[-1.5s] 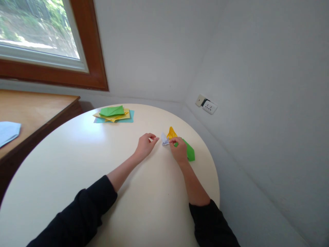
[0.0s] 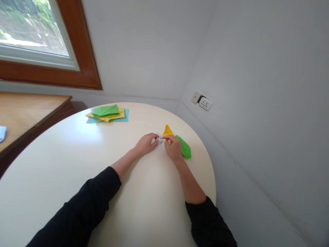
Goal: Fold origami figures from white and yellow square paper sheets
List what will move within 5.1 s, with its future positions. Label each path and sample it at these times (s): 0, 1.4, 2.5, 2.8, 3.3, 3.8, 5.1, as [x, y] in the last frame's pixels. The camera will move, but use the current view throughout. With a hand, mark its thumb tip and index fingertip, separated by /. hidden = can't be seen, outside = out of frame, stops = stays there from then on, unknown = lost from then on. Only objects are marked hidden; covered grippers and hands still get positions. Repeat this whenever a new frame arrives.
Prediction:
small white origami boat: [160, 139] [158, 139] [159, 139] [159, 140] [160, 141] [157, 141] [153, 139]
left hand: [158, 141]/[160, 139] [155, 138]/[156, 139] [154, 142]/[158, 140] [154, 143]/[158, 142] [152, 144]/[156, 140] [155, 147]/[155, 141] [156, 146]/[157, 142]
right hand: [167, 141]/[162, 139] [169, 142]/[162, 141] [167, 144]/[163, 136] [154, 146]/[161, 133] [159, 145]/[162, 134] [158, 147]/[159, 134] [157, 145]/[159, 131]

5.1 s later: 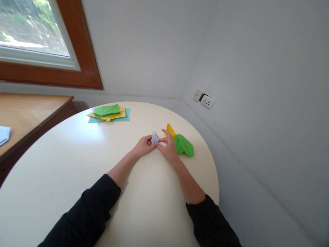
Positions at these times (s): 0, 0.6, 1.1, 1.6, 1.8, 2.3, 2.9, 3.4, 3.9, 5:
left hand: [157, 145]/[159, 142] [156, 146]/[157, 139] [156, 144]/[157, 133] [155, 141]/[158, 136] [156, 141]/[158, 137] [156, 142]/[158, 140] [156, 143]/[158, 141] [156, 151]/[155, 135] [156, 147]/[157, 136] [109, 181]/[113, 157]
right hand: [158, 145]/[161, 130] [160, 146]/[160, 134] [160, 145]/[160, 133] [162, 140]/[159, 134] [162, 139]/[159, 134] [162, 137]/[157, 134] [161, 137]/[157, 133] [167, 136]/[164, 129] [170, 135]/[168, 128] [128, 173]/[129, 152]

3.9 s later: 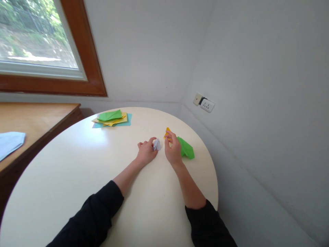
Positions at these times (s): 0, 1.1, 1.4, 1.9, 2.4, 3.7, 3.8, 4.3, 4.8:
large creased green paper: [186, 149] [186, 149] [186, 149] [186, 149] [186, 149] [180, 148] [180, 147] [182, 147] [200, 136]
left hand: [156, 150]/[157, 140] [110, 183]/[114, 160] [112, 184]/[117, 162] [111, 186]/[117, 162] [110, 197]/[118, 163] [111, 195]/[117, 161] [110, 195]/[117, 161] [110, 194]/[117, 161] [118, 179]/[122, 162]
right hand: [168, 139]/[166, 131] [127, 176]/[129, 155] [128, 177]/[128, 160] [128, 183]/[129, 160] [137, 193]/[129, 160] [180, 151]/[184, 143] [180, 151]/[185, 144] [185, 153]/[186, 144] [209, 141]/[215, 130]

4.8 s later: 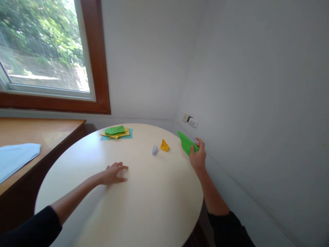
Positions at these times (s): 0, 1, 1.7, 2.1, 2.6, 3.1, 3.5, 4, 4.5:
large creased green paper: [188, 144] [134, 163] [136, 165] [135, 167] [134, 164] [134, 166] stops
left hand: [126, 179]/[128, 167] [131, 154]/[130, 156] [130, 154]/[131, 156] [130, 156]/[130, 157] [130, 156]/[129, 155] [129, 161]/[132, 153] [127, 166]/[133, 154] [128, 162]/[133, 155] [127, 167]/[132, 161]
right hand: [193, 146]/[196, 138] [147, 152]/[142, 153] [140, 158]/[143, 153] [140, 160]/[142, 151] [138, 162]/[133, 158] [138, 165]/[131, 160] [138, 165]/[133, 162] stops

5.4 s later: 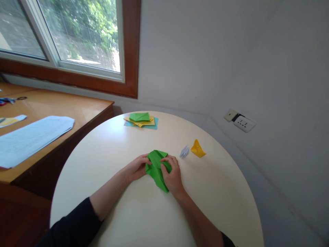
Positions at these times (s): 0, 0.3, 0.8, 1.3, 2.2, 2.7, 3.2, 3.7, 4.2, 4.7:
large creased green paper: [158, 169] [158, 169] [157, 171] [158, 171] [158, 166] [156, 166] [155, 167] [151, 175] [146, 180] [145, 176]
left hand: [152, 165]/[158, 158] [157, 159]/[159, 156] [157, 163]/[160, 159] [153, 169]/[159, 161] [152, 162]/[159, 152] [151, 155]/[156, 156] [150, 154]/[154, 156] [149, 157]/[149, 160] [145, 162]/[145, 163] [144, 159]/[149, 157]
right hand: [164, 165]/[161, 162] [163, 165]/[162, 156] [162, 167]/[162, 152] [160, 163]/[161, 152] [165, 161]/[162, 152] [160, 164]/[161, 151] [163, 161]/[159, 156] [170, 160]/[164, 156] [172, 158]/[168, 161] [167, 158]/[166, 155]

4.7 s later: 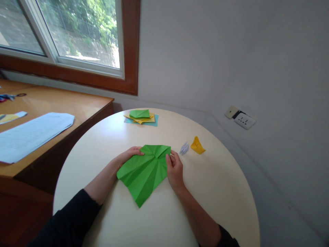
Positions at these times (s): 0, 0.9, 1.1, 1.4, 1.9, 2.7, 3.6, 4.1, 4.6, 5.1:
large creased green paper: [144, 172] [149, 168] [149, 168] [147, 169] [146, 168] [148, 174] [148, 177] [150, 177] [150, 178] [145, 181]
left hand: [143, 155]/[148, 153] [142, 152]/[149, 148] [142, 152]/[149, 148] [142, 153]/[148, 149] [142, 152]/[143, 150] [150, 154]/[150, 146] [142, 143]/[141, 146] [140, 142]/[139, 145] [142, 144]/[141, 146] [142, 144]/[140, 146]
right hand: [167, 155]/[166, 152] [167, 154]/[169, 147] [168, 155]/[167, 150] [164, 155]/[166, 148] [161, 157]/[164, 148] [163, 157]/[162, 150] [162, 160]/[158, 153] [155, 161]/[158, 153] [159, 160]/[160, 161] [168, 155]/[167, 158]

